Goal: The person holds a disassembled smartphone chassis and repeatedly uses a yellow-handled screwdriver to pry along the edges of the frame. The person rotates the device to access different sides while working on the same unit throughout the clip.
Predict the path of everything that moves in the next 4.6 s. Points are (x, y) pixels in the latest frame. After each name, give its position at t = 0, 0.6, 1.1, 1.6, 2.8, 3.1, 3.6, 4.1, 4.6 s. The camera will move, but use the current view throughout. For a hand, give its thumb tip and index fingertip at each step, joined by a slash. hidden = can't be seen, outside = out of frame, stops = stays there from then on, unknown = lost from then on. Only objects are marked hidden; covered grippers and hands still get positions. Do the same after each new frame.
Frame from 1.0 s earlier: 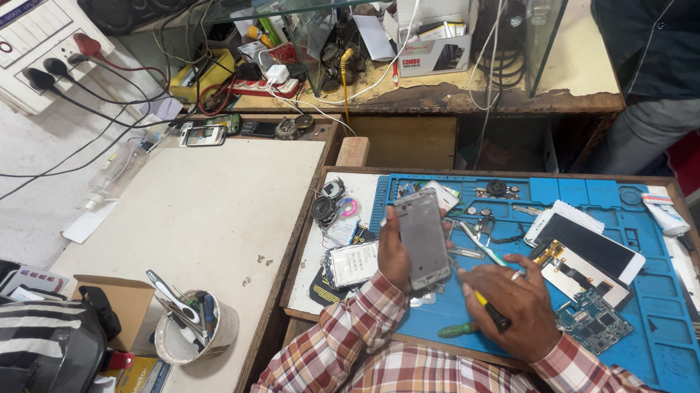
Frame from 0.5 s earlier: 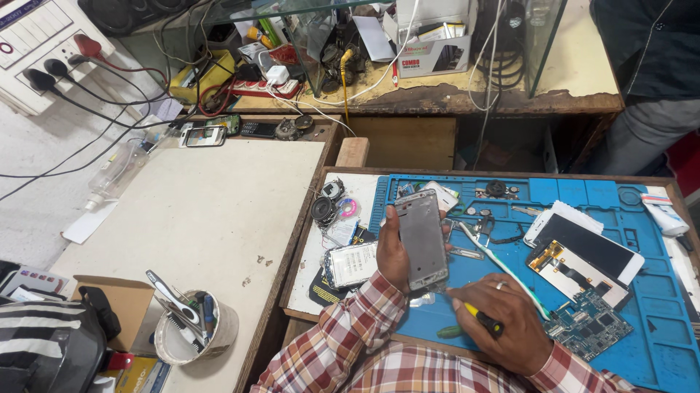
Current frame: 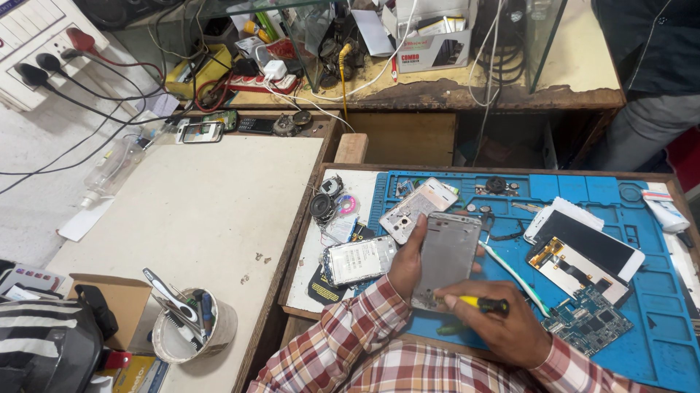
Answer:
gray smartphone chassis: (446, 262) (458, 278) (445, 259) (430, 242) (446, 256) (438, 249) (419, 232) (422, 236) (426, 241)
yellow and black handled screwdriver: (477, 302) (508, 281) (516, 276) (528, 274) (508, 281) (509, 279) (486, 297) (465, 312) (524, 268)
left hand: (417, 216)/(468, 223) (433, 229)/(480, 248) (413, 218)/(462, 221) (392, 209)/(443, 206) (416, 225)/(459, 225) (407, 223)/(449, 216) (383, 207)/(436, 202) stops
right hand: (455, 302)/(439, 296) (486, 274)/(480, 252) (501, 268)/(495, 256) (508, 270)/(498, 251) (493, 272)/(489, 246) (489, 275)/(483, 253) (471, 293)/(466, 280) (448, 308)/(439, 301) (506, 264)/(491, 248)

